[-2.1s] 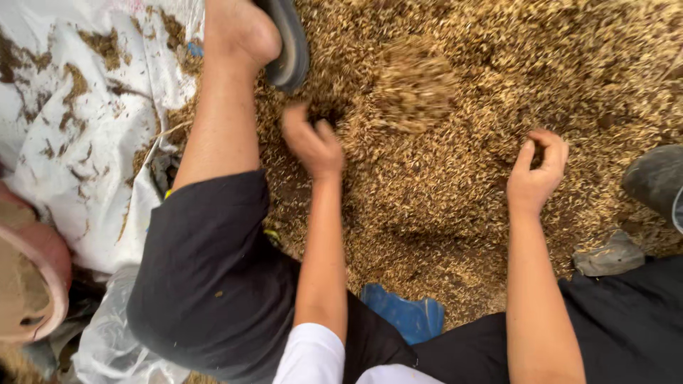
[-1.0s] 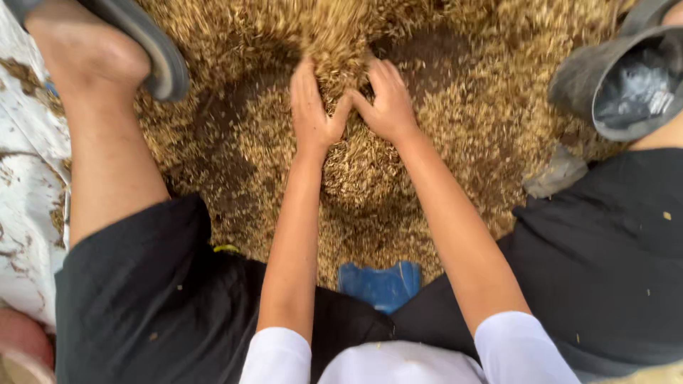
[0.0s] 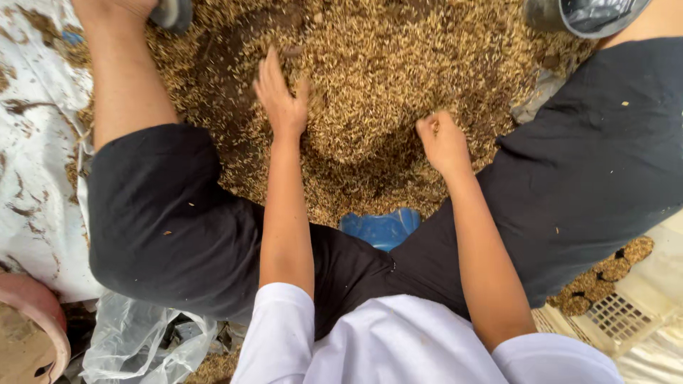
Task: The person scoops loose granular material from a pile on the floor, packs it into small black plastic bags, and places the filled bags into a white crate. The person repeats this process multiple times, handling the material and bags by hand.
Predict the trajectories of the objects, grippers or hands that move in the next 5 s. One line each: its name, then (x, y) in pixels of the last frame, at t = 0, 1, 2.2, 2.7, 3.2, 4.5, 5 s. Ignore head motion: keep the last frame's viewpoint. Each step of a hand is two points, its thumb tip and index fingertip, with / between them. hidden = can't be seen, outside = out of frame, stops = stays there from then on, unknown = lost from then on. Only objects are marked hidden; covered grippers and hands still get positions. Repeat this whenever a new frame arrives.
black plastic pot: (585, 13) (585, 13) (585, 13) (585, 13) (585, 13) outside outside
left hand: (314, 64)/(268, 32) (209, 106)/(213, 93) (369, 175)/(364, 152) (293, 113)/(256, 111) outside (353, 141)/(340, 102) (350, 148)/(336, 110)
right hand: (424, 130)/(433, 125) (434, 181)/(444, 179) (365, 130)/(358, 140) (420, 61)/(442, 37) outside outside (443, 31)/(430, 17)

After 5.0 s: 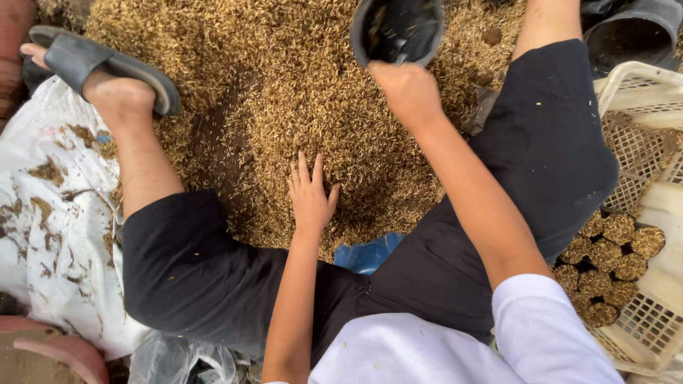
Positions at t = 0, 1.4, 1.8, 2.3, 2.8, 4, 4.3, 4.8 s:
black plastic pot: (397, 30) (397, 72) stops
small black plastic bag: hidden (337, 128) (354, 138) (346, 143) (330, 152) (329, 158) (334, 163) (299, 153)
left hand: (337, 186)/(317, 155) (324, 132)/(325, 129) (364, 151)/(348, 133) (340, 158)/(338, 151) (326, 168)/(312, 153) (313, 166)/(308, 140) (320, 160)/(319, 153) (286, 154)/(289, 152)
right hand: (387, 76)/(372, 67) (345, 130)/(343, 125) (355, 133)/(359, 136) (359, 154)/(364, 147) (346, 159)/(349, 146) (351, 158)/(361, 139) (335, 161)/(337, 136) (357, 151)/(339, 129)

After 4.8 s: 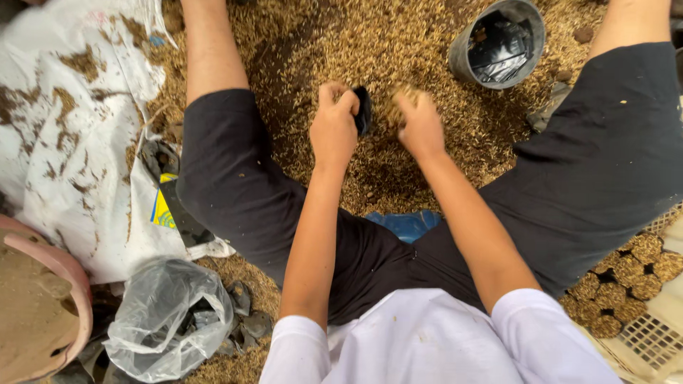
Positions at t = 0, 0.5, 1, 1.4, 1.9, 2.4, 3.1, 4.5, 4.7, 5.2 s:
small black plastic bag: (361, 110) (373, 108) (352, 114) (379, 116) (370, 116) (360, 112) (366, 118) (360, 119) (362, 121) (377, 123)
left hand: (347, 108)/(351, 106) (373, 119)/(372, 100) (345, 121)/(344, 88) (370, 122)/(370, 92) (359, 131)/(365, 98) (358, 117)/(347, 97) (359, 120)/(346, 109) (357, 110)/(352, 129) (361, 116)/(355, 129) (367, 94)/(372, 90)
right hand: (404, 128)/(392, 101) (377, 91)/(381, 85) (367, 82)/(363, 54) (405, 114)/(403, 92) (380, 118)/(377, 103) (386, 110)/(378, 100) (406, 133)/(404, 109) (380, 152)/(366, 117) (367, 151)/(364, 128) (369, 132)/(391, 126)

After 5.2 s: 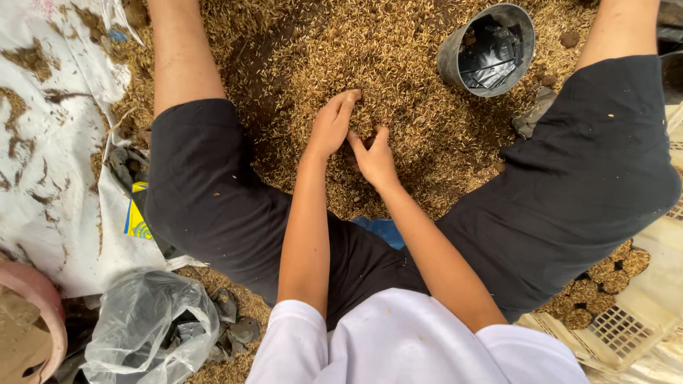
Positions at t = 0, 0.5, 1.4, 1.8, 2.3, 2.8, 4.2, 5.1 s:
small black plastic bag: (362, 123) (353, 119) (350, 119) (348, 117) (351, 116) (342, 117) (341, 119) (348, 119)
left hand: (352, 93)/(357, 88) (352, 99)/(353, 89) (352, 104)/(348, 91) (336, 110)/(330, 107) (348, 102)/(351, 91) (332, 94)/(331, 87) (331, 105)/(323, 105) (357, 98)/(344, 84)
right hand: (354, 132)/(376, 125) (336, 153)/(359, 110) (398, 150)/(407, 138) (358, 124)/(353, 106) (348, 147)/(351, 110) (356, 146)/(342, 108) (358, 108)/(352, 91) (387, 114)/(389, 82)

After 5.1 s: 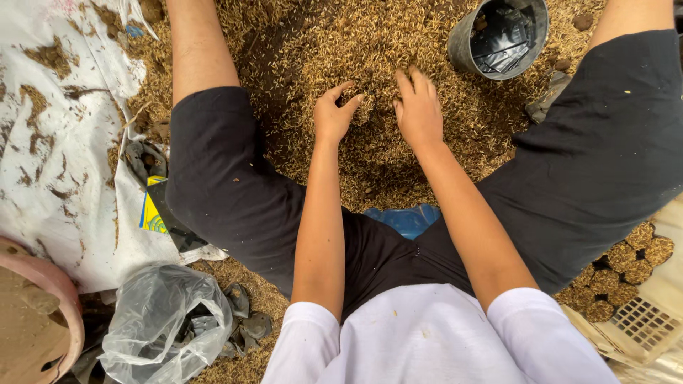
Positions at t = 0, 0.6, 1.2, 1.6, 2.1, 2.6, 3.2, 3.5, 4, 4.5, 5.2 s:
small black plastic bag: (357, 110) (351, 105) (351, 105) (351, 105) (351, 105) (356, 105) (358, 112) (349, 119) (354, 115) (352, 120) (348, 125)
left hand: (366, 90)/(353, 77) (323, 89)/(317, 89) (341, 51)/outside outside outside (337, 104)/(339, 126) (344, 102)/(341, 119) (341, 97)/(343, 109) (343, 98)/(341, 114) (343, 101)/(344, 115) (329, 107)/(328, 113)
right hand: (396, 105)/(398, 74) (377, 114)/(378, 117) (422, 125)/(433, 95) (407, 122)/(409, 111) (395, 144)/(397, 126) (380, 102)/(370, 97) (372, 113)/(368, 86) (351, 135)/(346, 102) (366, 116)/(359, 78) (356, 141)/(352, 94) (349, 95)/(346, 97)

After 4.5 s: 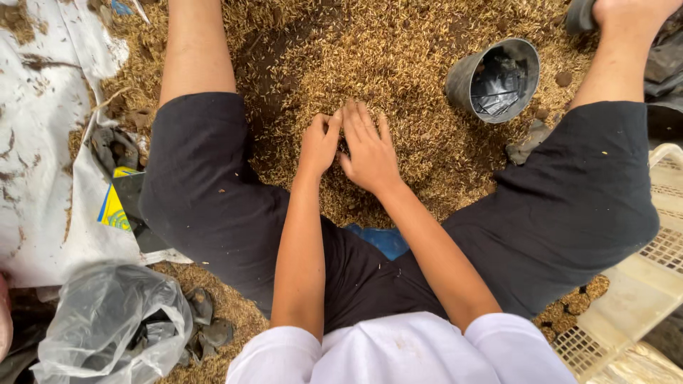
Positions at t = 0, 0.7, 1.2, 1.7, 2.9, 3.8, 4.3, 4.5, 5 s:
small black plastic bag: (344, 134) (337, 138) (569, 144) (540, 212) (546, 215) (580, 187) (625, 187) stops
left hand: (337, 113)/(335, 127) (321, 117)/(319, 122) (224, 81)/(266, 76) (262, 105)/(274, 113) (292, 124)/(304, 127) (282, 137)/(289, 141) (290, 140)/(298, 128) (318, 133)/(317, 128) (352, 141)/(354, 137)
right hand: (344, 155)/(347, 109) (344, 110)/(342, 111) (592, 145)/(571, 141) (564, 208)/(555, 210) (562, 209)/(562, 218) (585, 171)/(590, 187) outside/(681, 136) (474, 86)/(473, 74) (466, 77)/(458, 74)

